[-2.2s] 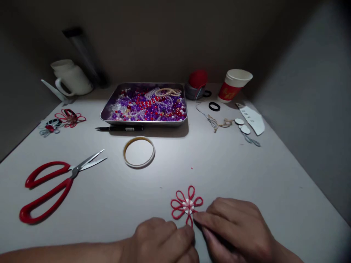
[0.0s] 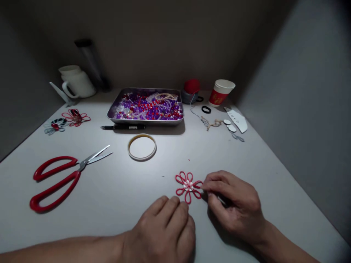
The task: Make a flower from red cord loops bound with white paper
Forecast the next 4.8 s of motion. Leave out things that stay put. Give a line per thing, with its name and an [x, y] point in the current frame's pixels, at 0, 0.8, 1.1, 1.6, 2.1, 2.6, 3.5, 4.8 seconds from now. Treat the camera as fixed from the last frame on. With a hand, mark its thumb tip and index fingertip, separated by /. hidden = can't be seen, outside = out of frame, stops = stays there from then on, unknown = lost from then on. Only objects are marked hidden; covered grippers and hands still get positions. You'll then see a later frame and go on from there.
red cord loop flower: [189, 187] [189, 155] [196, 158] [191, 157] [191, 157] [190, 157] [188, 174] [190, 173]
left hand: [185, 230]/[192, 220] [171, 153]/[181, 155] [182, 159]/[192, 156] [192, 148]/[186, 156] [190, 151]/[184, 159] [191, 156]/[187, 163] [185, 167]/[186, 170] [181, 155]/[183, 152]
right hand: [210, 192]/[202, 189] [202, 154]/[195, 138] [199, 159]/[194, 141] [196, 159]/[196, 142] [196, 155]/[200, 142] [193, 156]/[196, 145] [194, 169]/[193, 169] [242, 121]/[241, 119]

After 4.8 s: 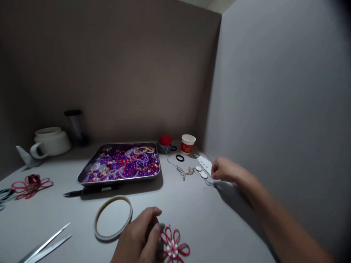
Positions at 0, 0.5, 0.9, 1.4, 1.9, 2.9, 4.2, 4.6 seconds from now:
roll of white tape: [114, 218] [114, 218] [114, 218] [114, 218] [120, 214] [162, 200] [155, 203] [154, 201]
left hand: [159, 222]/[162, 216] [157, 226]/[160, 233] [156, 231]/[161, 239] [156, 241]/[165, 242] unknown

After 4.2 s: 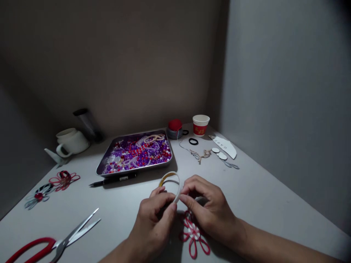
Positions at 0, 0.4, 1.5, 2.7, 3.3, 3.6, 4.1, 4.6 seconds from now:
red cord loop flower: [194, 232] [194, 232] [194, 232] [195, 233] [190, 225] [188, 222] [193, 216] [194, 227]
roll of white tape: [169, 189] [169, 188] [142, 193] stops
small strip of white paper tape: hidden hidden [195, 197] [178, 207] [172, 202] [172, 198] [178, 207] [196, 231]
left hand: [176, 203]/[183, 209] [174, 202]/[181, 210] [145, 204]/[153, 196] [177, 207]/[175, 219] [189, 220]/[175, 203] [188, 216]/[170, 199] [178, 211]/[174, 215] [194, 228]/[189, 245]
right hand: [182, 195]/[182, 199] [183, 194]/[184, 201] [194, 193]/[200, 199] [203, 220]/[195, 203] [199, 208]/[202, 199] [196, 224]/[195, 197] [198, 222]/[200, 195] [196, 233]/[196, 201]

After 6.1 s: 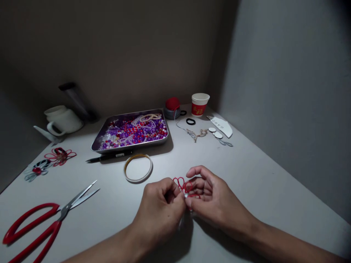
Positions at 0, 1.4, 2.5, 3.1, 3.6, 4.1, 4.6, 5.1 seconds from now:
red cord loop flower: [184, 194] [188, 193] [187, 198] [187, 198] [187, 198] [187, 200] [189, 200] [186, 196]
left hand: [183, 194]/[179, 204] [185, 197]/[180, 206] [185, 202]/[183, 211] [187, 201]/[184, 208] [187, 195]/[185, 205] [188, 198]/[186, 208] [189, 197]/[185, 209] [190, 193]/[185, 207]
right hand: [186, 201]/[188, 179] [191, 196]/[194, 181] [185, 202]/[190, 182] [187, 201]/[190, 177] [186, 190]/[186, 186] [188, 181]/[185, 188] [188, 183]/[196, 194] [185, 194]/[187, 199]

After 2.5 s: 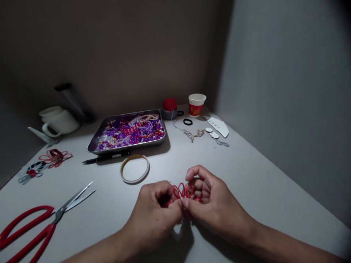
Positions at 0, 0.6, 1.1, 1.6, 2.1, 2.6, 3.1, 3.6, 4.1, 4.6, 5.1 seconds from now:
red cord loop flower: [183, 198] [183, 199] [183, 198] [183, 200] [185, 201] [182, 196] [184, 197] [183, 186] [176, 185] [178, 190] [179, 195]
small strip of white paper tape: [183, 200] [183, 201] [184, 200] [184, 202] [185, 202] [182, 197] [183, 197] [182, 185] [177, 185] [178, 190] [179, 194]
left hand: [181, 202]/[179, 211] [183, 201]/[180, 208] [183, 196]/[181, 205] [184, 198]/[182, 209] [185, 197]/[181, 210] [186, 193]/[181, 207] [181, 180]/[176, 196] [180, 182]/[178, 200] [178, 180]/[170, 195] [174, 187]/[171, 192] [179, 193]/[178, 204]
right hand: [181, 203]/[186, 182] [183, 201]/[186, 177] [181, 190]/[182, 186] [184, 181]/[181, 188] [184, 184]/[191, 194] [180, 194]/[183, 199] [185, 196]/[188, 201] [182, 182]/[186, 189] [183, 184]/[178, 192] [184, 193]/[186, 198] [184, 197]/[181, 206]

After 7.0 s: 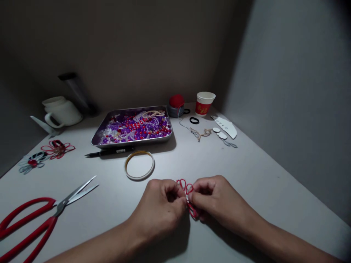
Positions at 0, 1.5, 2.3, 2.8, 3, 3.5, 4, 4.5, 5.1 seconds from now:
left hand: [187, 197]/[189, 207] [181, 198]/[183, 207] [183, 196]/[182, 206] [180, 197]/[182, 205] [181, 197]/[183, 205] [182, 199]/[183, 207] [181, 196]/[181, 206] [185, 198]/[182, 203] [181, 196]/[181, 201]

